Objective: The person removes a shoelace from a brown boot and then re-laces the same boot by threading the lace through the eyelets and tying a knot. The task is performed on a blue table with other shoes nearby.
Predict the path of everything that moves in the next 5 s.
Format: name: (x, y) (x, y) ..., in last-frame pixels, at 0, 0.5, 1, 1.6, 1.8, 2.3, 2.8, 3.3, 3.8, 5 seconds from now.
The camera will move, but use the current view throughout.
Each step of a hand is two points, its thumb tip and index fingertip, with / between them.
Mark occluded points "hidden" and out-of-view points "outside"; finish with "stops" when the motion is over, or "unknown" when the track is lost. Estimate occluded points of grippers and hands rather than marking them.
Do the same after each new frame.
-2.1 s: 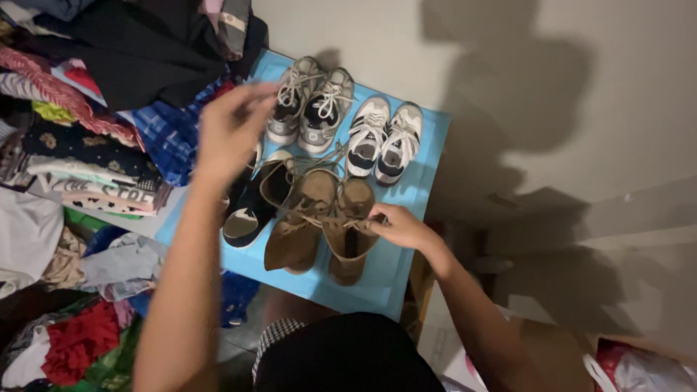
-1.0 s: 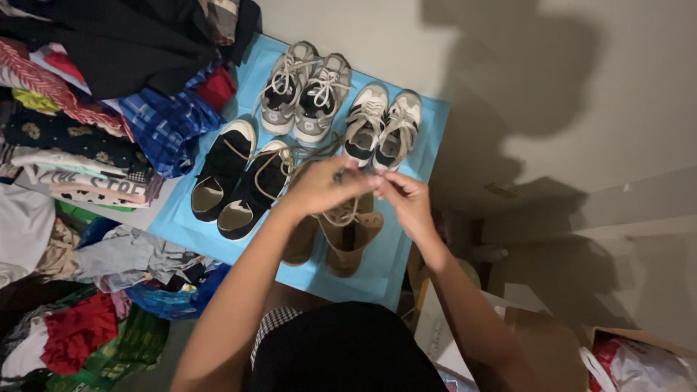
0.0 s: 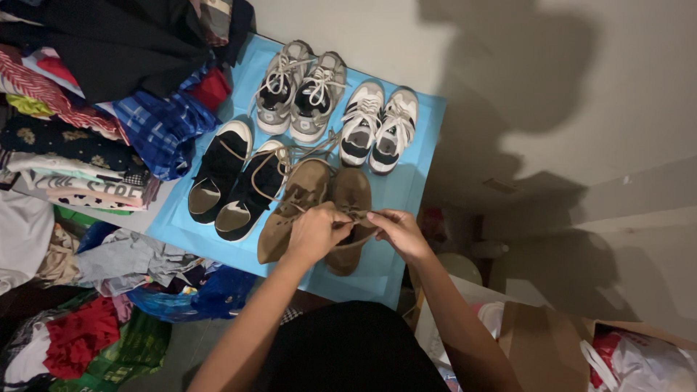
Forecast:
tan shoelace: (353, 217) (353, 216) (356, 215) (365, 212) (372, 214) (356, 213) (366, 214) (357, 218) (351, 214) (331, 216)
left hand: (351, 227)/(350, 221) (345, 226)/(344, 218) (352, 223)/(347, 218) (321, 200)/(324, 182) (314, 221)/(322, 203) (320, 217)/(319, 209) (307, 206)/(302, 205) (322, 199)/(309, 202) (317, 203)/(319, 194) (312, 163)/(320, 153)
right hand: (371, 215)/(366, 217) (371, 216)/(366, 218) (370, 217)/(367, 220) (448, 184)/(441, 185) (524, 157)/(520, 163) (394, 224)/(387, 225) (504, 193)/(498, 204) (436, 182)/(431, 166) (376, 175)/(374, 168) (378, 190)/(367, 191)

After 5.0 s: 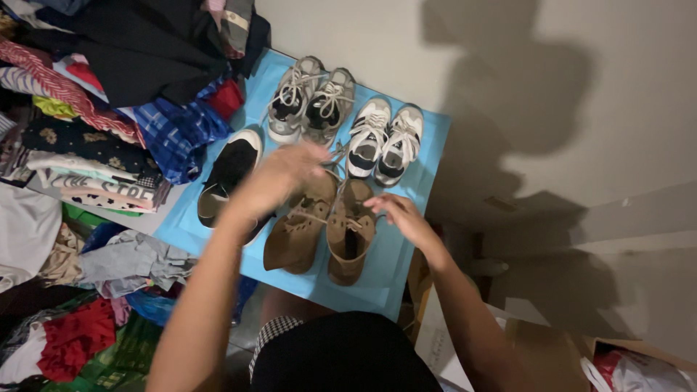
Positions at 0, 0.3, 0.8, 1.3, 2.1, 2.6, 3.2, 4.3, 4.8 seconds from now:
tan shoelace: (335, 222) (353, 218) (338, 179) (354, 206) (360, 224) (360, 220) (374, 221) (341, 216) (342, 219)
left hand: (319, 170)/(326, 161) (368, 185)/(377, 187) (307, 140)/(319, 135) (352, 213)/(359, 192) (353, 229)/(354, 222) (354, 226)/(353, 222) (339, 228)/(328, 203) (331, 219)/(332, 215) (334, 222)/(334, 219)
right hand: (380, 199)/(369, 200) (351, 210)/(349, 195) (371, 192)/(369, 184) (361, 203)/(363, 200) (369, 225)/(366, 224) (380, 218)/(369, 223) (533, 168)/(528, 174) (350, 227)/(352, 221) (351, 227)/(353, 222)

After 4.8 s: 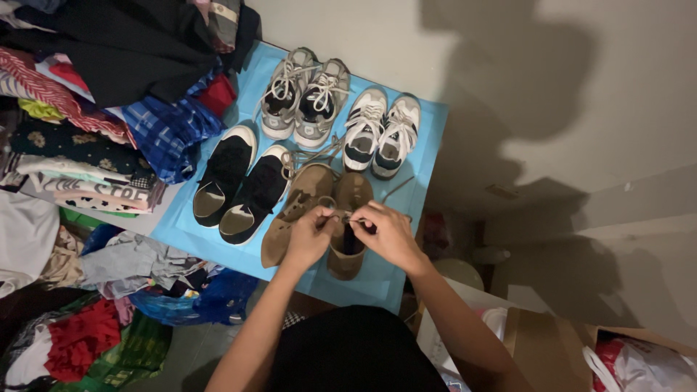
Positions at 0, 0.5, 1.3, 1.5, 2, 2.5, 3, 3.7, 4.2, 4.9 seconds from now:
brown suede boot: (347, 226) (351, 229) (351, 228) (355, 231) (355, 231) (360, 237) (355, 240) (355, 240) (355, 227) (360, 233)
tan shoelace: (343, 216) (346, 216) (348, 216) (352, 219) (361, 223) (372, 223) (389, 206) (352, 209) (356, 214) (339, 216)
left hand: (335, 219)/(335, 215) (338, 226)/(344, 212) (303, 230)/(307, 204) (326, 236)/(326, 225) (291, 204)/(286, 196) (344, 228)/(350, 208) (398, 211)/(398, 169) (348, 204)/(346, 199) (340, 221)/(339, 212) (190, 161)/(206, 170)
right hand: (352, 224)/(355, 219) (355, 226)/(357, 213) (373, 228)/(374, 209) (381, 229)/(380, 222) (490, 199)/(491, 189) (530, 177)/(530, 167) (432, 202)/(430, 189) (363, 206)/(355, 196) (365, 214)/(363, 210) (387, 213)/(385, 211)

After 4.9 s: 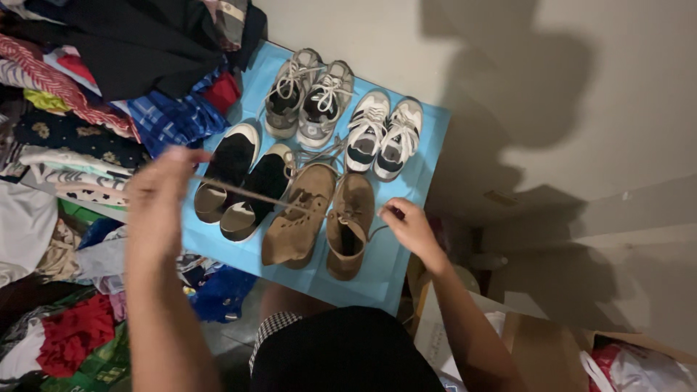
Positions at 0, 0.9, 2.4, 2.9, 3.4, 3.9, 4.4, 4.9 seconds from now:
tan shoelace: (331, 215) (354, 220) (368, 211) (358, 216) (354, 218) (356, 218) (334, 204) (301, 204)
left hand: (183, 156)/(199, 165) (321, 206)/(310, 185) (366, 213)/(367, 193) (350, 185)/(350, 177) (341, 224)/(331, 218) (352, 222)/(347, 213) (270, 177)/(269, 197) (279, 155)/(293, 146)
right hand: (380, 212)/(378, 211) (383, 216)/(385, 208) (363, 175)/(363, 164) (385, 161)/(377, 167) (366, 168)/(372, 157) (384, 157)/(387, 158) (361, 203)/(364, 205) (306, 221)/(304, 206)

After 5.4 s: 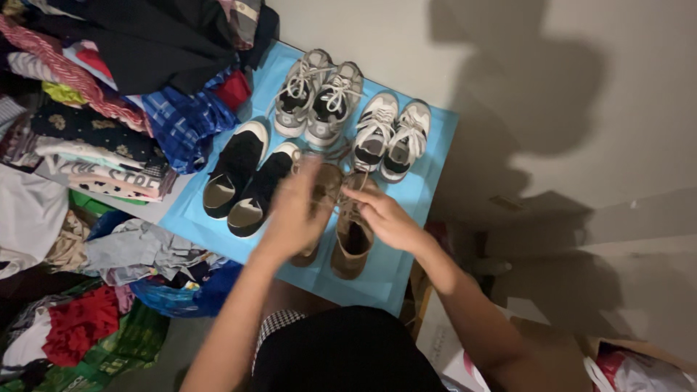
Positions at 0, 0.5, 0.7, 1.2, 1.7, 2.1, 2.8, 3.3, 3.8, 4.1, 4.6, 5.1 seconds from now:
tan shoelace: (345, 201) (349, 199) (357, 212) (362, 213) (364, 215) (364, 215) (366, 214) (364, 213) (383, 217) (375, 218) (356, 211) (372, 199)
left hand: (327, 200)/(306, 156) (341, 200)/(343, 190) (352, 213)/(352, 207) (356, 217)/(355, 212) (368, 227)/(366, 214) (362, 223)/(362, 216) (366, 221)/(365, 216) (323, 200)/(326, 186) (369, 197)/(372, 188) (359, 222)/(358, 198) (337, 226)/(330, 206) (336, 221)/(335, 206)
right hand: (357, 204)/(341, 188) (358, 236)/(359, 212) (371, 223)/(368, 216) (378, 223)/(372, 217) (378, 223)/(372, 217) (377, 223)/(371, 218) (381, 222)/(372, 219) (463, 207)/(449, 205) (545, 174)/(539, 176) (473, 179)/(478, 179) (384, 135)/(380, 139) (539, 111)/(531, 127)

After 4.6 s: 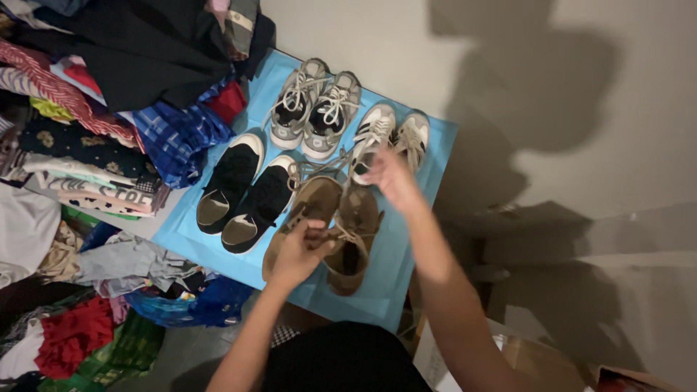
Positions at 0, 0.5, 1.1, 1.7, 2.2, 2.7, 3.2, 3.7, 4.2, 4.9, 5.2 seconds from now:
tan shoelace: (353, 226) (368, 214) (358, 230) (352, 223) (352, 231) (344, 226) (341, 225) (345, 224) (353, 223) stops
left hand: (334, 244)/(326, 223) (332, 238)/(331, 223) (333, 229)/(333, 221) (337, 230)/(340, 224) (347, 247)/(339, 228) (336, 235)/(337, 228) (331, 227)/(340, 230) (334, 232)/(339, 228) (328, 225)/(335, 224) (107, 211)/(118, 215) (308, 237)/(311, 213)
right hand: (380, 150)/(377, 154) (537, 127)/(529, 143) (455, 179)/(441, 176) (369, 225)/(368, 215) (362, 235)/(358, 225) (350, 233)/(349, 226) (346, 231)/(348, 226) (359, 228)/(353, 217) (368, 242)/(370, 230) (454, 232)/(453, 226) (393, 243)/(389, 223)

